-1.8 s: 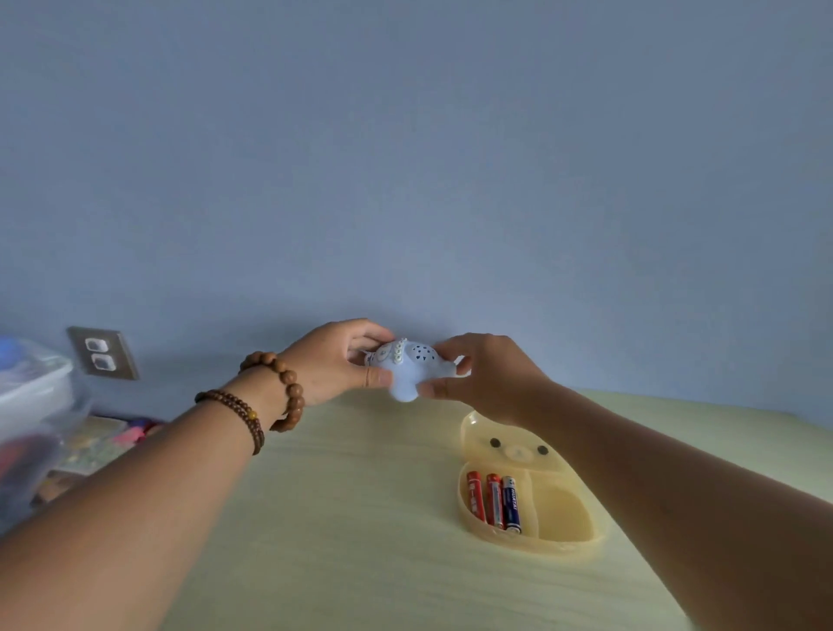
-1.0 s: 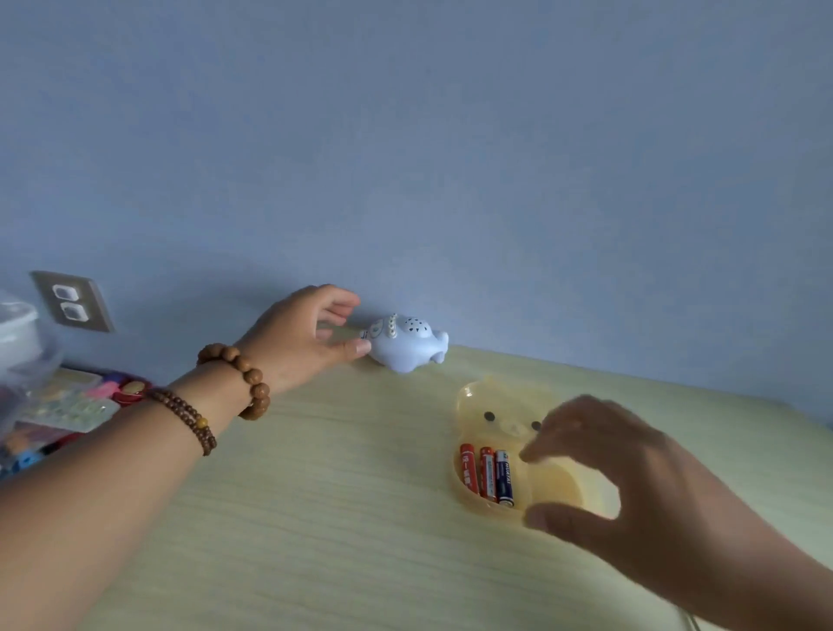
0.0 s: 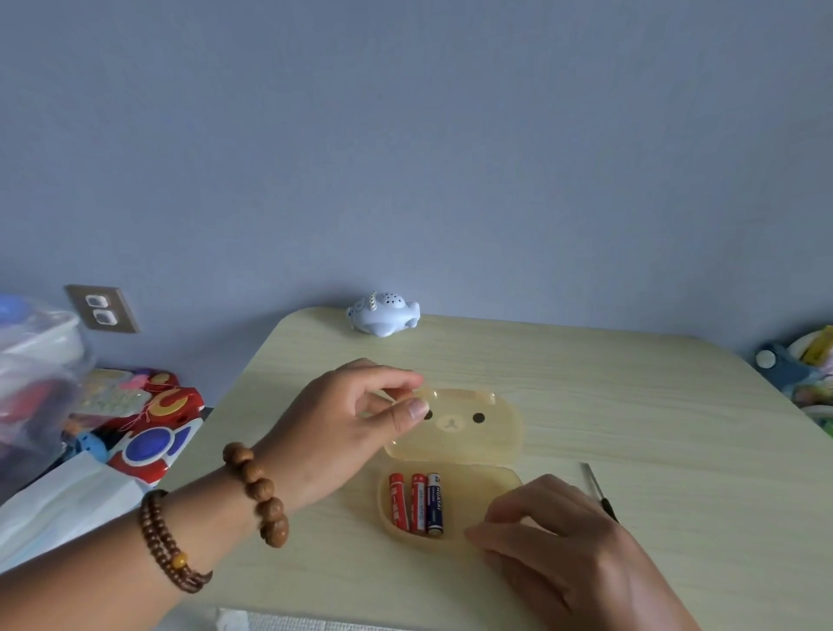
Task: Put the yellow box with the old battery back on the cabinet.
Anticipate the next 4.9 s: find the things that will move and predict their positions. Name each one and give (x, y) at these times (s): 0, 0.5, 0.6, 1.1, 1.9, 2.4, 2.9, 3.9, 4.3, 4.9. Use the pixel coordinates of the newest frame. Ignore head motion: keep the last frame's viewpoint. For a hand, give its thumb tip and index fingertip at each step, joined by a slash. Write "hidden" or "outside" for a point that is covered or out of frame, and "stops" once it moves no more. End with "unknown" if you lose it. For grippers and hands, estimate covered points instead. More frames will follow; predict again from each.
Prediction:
yellow bear-face battery box: (450, 481) (456, 499) (455, 503) (457, 503) (449, 511) (448, 501) (425, 452) outside outside hidden
small black-handled screwdriver: (601, 498) (601, 498) (601, 498) (601, 498) (601, 498) (601, 498) (601, 498) outside hidden hidden
left hand: (426, 405)/(426, 377) (422, 538)/(433, 480) (422, 548)/(440, 471) (444, 556)/(449, 442) (448, 596)/(447, 492) (442, 538)/(445, 458) (420, 520)/(428, 401) outside unknown
right hand: (487, 542)/(472, 539) (500, 580)/(517, 426) (494, 589)/(494, 435) (468, 574)/(477, 446) (483, 538)/(470, 489) (489, 508)/(469, 462) (553, 503)/(564, 423) outside unknown

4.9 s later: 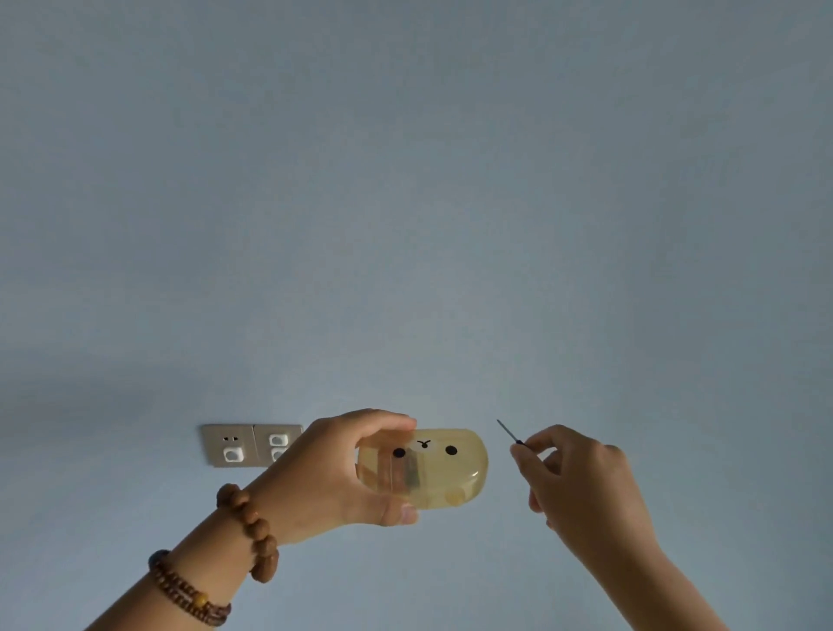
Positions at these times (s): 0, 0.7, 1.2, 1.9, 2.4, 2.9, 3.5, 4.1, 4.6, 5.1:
yellow bear-face battery box: (423, 467) outside hidden hidden hidden hidden hidden hidden hidden outside
left hand: (416, 517)/(417, 421) outside unknown

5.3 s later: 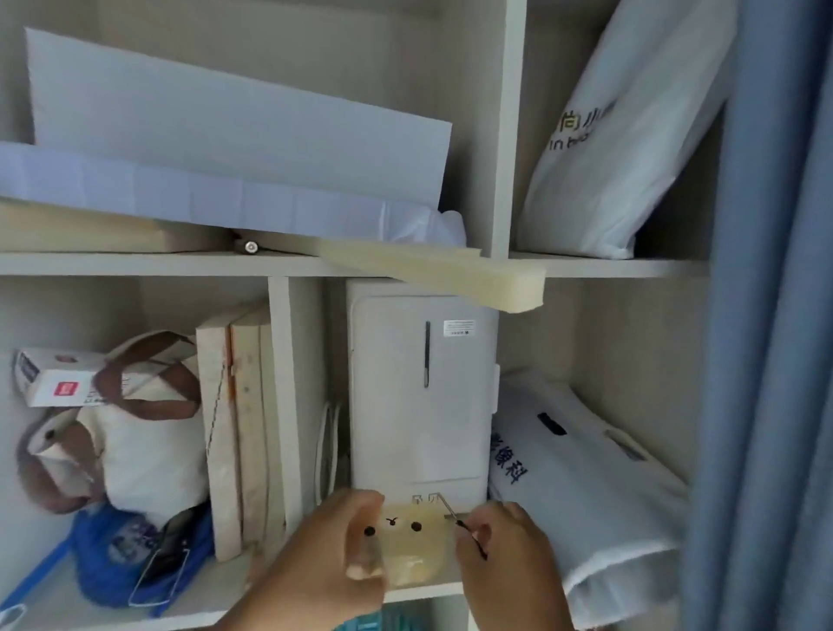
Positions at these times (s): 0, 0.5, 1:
left hand: (392, 586)/(394, 497) (395, 574)/(375, 500) (387, 578)/(378, 477)
right hand: (451, 521)/(458, 528) (461, 566)/(475, 566) (452, 529)/(459, 534)

